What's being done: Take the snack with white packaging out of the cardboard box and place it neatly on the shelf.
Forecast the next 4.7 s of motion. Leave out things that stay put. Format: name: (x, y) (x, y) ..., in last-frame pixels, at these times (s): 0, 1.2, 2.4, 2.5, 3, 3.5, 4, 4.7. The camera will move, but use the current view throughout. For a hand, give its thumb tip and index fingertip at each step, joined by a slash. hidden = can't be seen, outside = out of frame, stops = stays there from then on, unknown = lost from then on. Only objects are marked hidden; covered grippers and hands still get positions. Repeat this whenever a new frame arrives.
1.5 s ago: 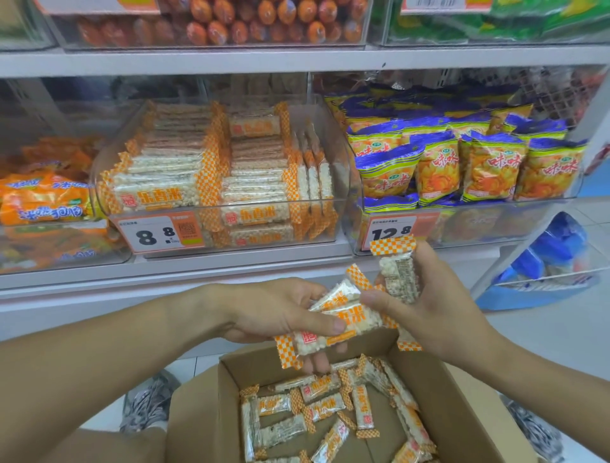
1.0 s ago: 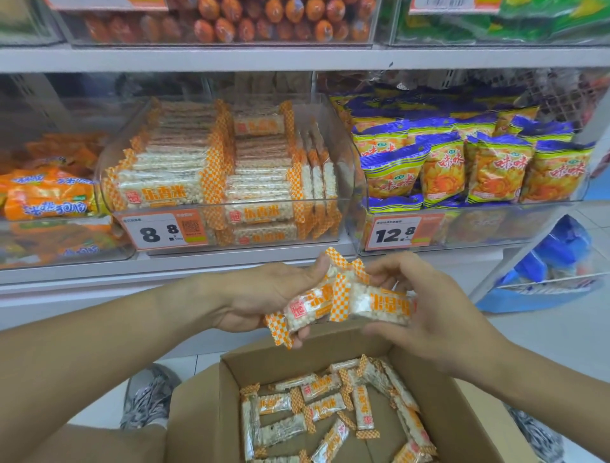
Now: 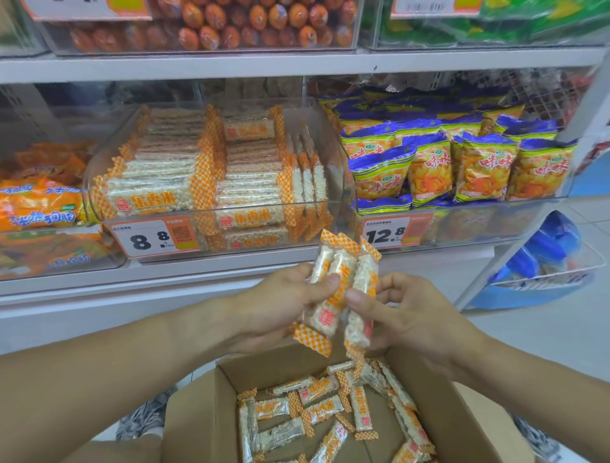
first bunch of white rice bars with orange checkered ends: (338, 291) (339, 317) (291, 253) (270, 219) (251, 143) stops
left hand: (341, 278)/(351, 282) (319, 318)/(330, 300) (258, 258)/(269, 226) (247, 239)/(239, 179) (197, 229)/(173, 184) (197, 238)/(178, 192) (199, 242)/(181, 194) (200, 197)/(202, 164)
right hand: (349, 300)/(359, 297) (358, 343)/(348, 295) (295, 283)/(302, 242) (280, 246)/(287, 208) (253, 153)/(253, 134) (259, 140)/(252, 122) (269, 138)/(258, 133) (274, 213)/(257, 204)

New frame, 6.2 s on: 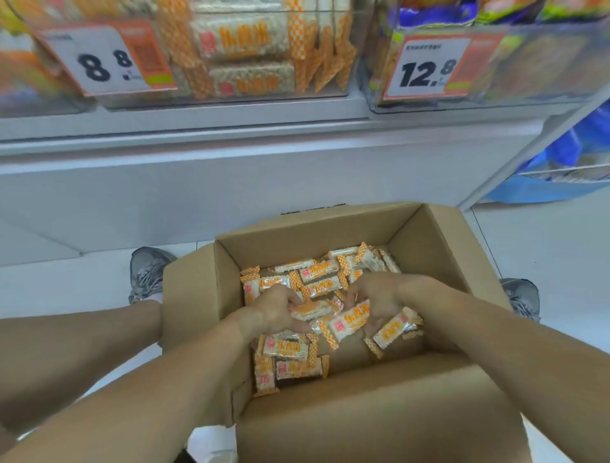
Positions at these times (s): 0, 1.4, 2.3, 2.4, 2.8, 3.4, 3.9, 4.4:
second bunch of white rice bars with orange checkered ends: (335, 317) (327, 133) outside outside outside outside outside outside
left hand: (311, 331)/(302, 304) (283, 105)/(286, 115) outside outside (143, 2)/outside outside outside (279, 148)/(272, 162)
right hand: (369, 329)/(349, 310) (331, 159)/(342, 107) outside outside outside outside outside (318, 190)/(316, 192)

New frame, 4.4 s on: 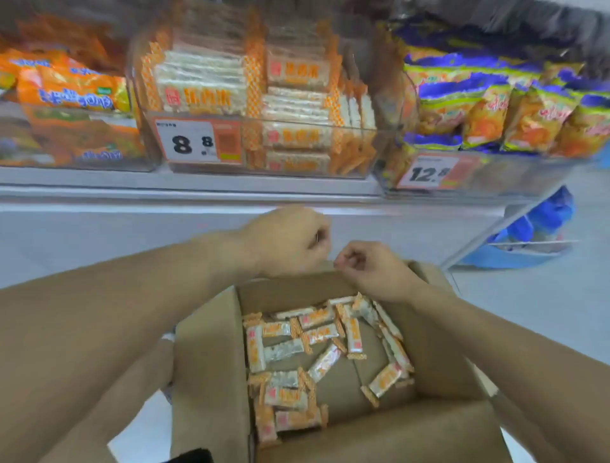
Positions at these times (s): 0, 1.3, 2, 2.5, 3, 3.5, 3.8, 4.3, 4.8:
third bunch of white rice bars with orange checkered ends: hidden (308, 423) (334, 406) (386, 291) (387, 243) (384, 228) (394, 227) (414, 220) (391, 253)
left hand: (326, 238)/(318, 247) (304, 443)/(290, 421) (325, 440)/(309, 411) (392, 283)/(369, 303) (377, 238)/(375, 247) (365, 204)/(368, 219) (381, 208)/(375, 210) (420, 232)/(399, 212) (374, 253)/(391, 223)
right hand: (340, 267)/(339, 268) (325, 427)/(330, 417) (359, 402)/(361, 385) (420, 300)/(414, 282) (420, 261)/(414, 232) (414, 253)/(417, 225) (427, 235)/(424, 227) (425, 229)/(421, 232) (434, 244)/(410, 222)

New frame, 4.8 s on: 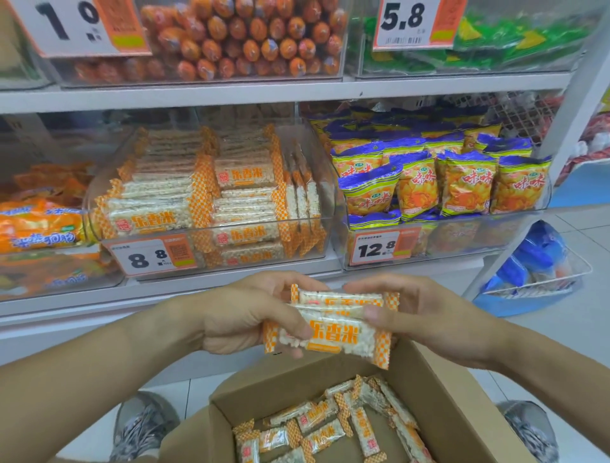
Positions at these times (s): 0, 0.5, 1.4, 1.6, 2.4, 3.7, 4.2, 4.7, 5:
third bunch of white rice bars with orange checkered ends: (332, 325) (257, 245) (239, 188) (233, 187) (236, 189) (240, 192) stops
left hand: (309, 330)/(329, 292) (246, 242)/(242, 201) (200, 243)/(192, 195) (202, 241)/(191, 192) (204, 238)/(191, 195) (302, 366)/(296, 372) outside outside outside
right hand: (366, 312)/(347, 288) (257, 282)/(262, 221) (253, 193)/(243, 165) (252, 191)/(236, 165) (232, 194)/(251, 166) (333, 355)/(327, 354) outside outside outside

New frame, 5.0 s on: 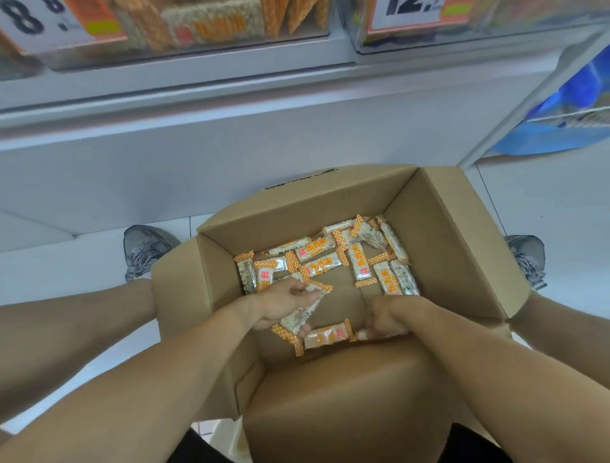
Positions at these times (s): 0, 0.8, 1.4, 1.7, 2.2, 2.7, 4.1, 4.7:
fourth bunch of white rice bars with orange checkered ends: (301, 311) (359, 132) (347, 99) (341, 89) (347, 41) (343, 87) outside outside
left hand: (320, 295)/(307, 288) (287, 125)/(310, 92) (320, 91)/(324, 45) outside/(296, 57) outside/(316, 1) (342, 69)/(346, 80) outside (290, 239)/(289, 231)
right hand: (364, 331)/(370, 327) (414, 119)/(391, 122) (378, 83)/outside (386, 89)/outside (361, 47)/outside (351, 54)/outside outside (367, 248)/(362, 236)

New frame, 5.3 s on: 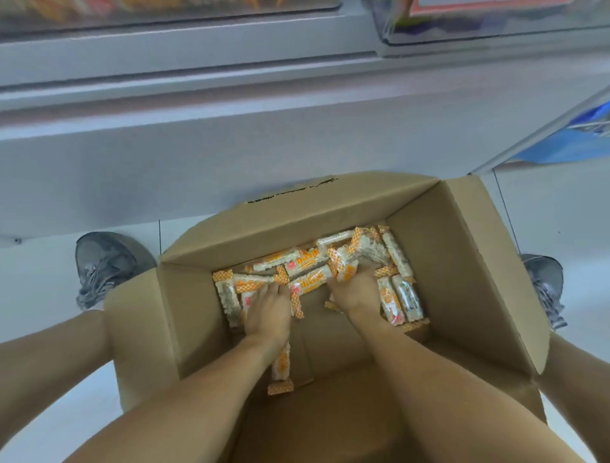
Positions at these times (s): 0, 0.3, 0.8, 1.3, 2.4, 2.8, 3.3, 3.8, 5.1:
fifth bunch of white rice bars with orange checkered ends: (310, 283) (324, 294) (343, 312) (363, 290) (227, 170) (289, 236) (328, 205) (326, 187) (288, 181)
left hand: (285, 308)/(287, 287) (311, 297)/(301, 270) (334, 327)/(314, 312) (368, 296)/(355, 298) (319, 4)/(315, 137) unknown
right hand: (328, 277)/(354, 273) (326, 303)/(340, 293) (335, 328)/(351, 304) (401, 273)/(420, 277) (420, 246)/(372, 191) (462, 127)/(395, 215) (506, 147)/(425, 104) (434, 137)/(351, 146) (389, 233)/(364, 143)

